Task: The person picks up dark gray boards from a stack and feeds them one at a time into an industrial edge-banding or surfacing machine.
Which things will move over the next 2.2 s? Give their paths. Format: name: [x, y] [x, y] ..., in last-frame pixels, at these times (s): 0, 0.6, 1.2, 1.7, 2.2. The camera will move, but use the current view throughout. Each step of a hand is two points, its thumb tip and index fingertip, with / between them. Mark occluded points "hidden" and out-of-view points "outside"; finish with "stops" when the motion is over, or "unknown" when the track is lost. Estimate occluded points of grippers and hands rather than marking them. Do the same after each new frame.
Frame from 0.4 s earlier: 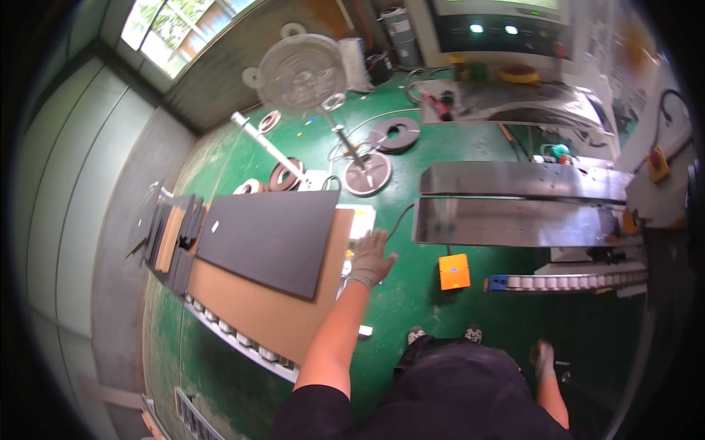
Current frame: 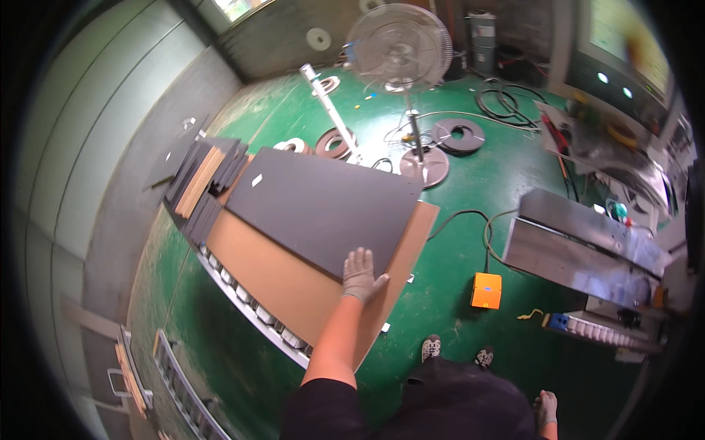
large dark gray board with white label: [322, 211] [314, 226] [337, 258] [377, 263] [476, 297]
left hand: [385, 276]/[366, 252] [396, 297]/[384, 274] [377, 347]/[365, 326] [327, 290]/[318, 294] [312, 276]/[327, 272]
right hand: [542, 391]/[540, 393] [513, 343]/[513, 342] [421, 329]/[414, 339] [477, 324]/[470, 324] [575, 357]/[565, 361]

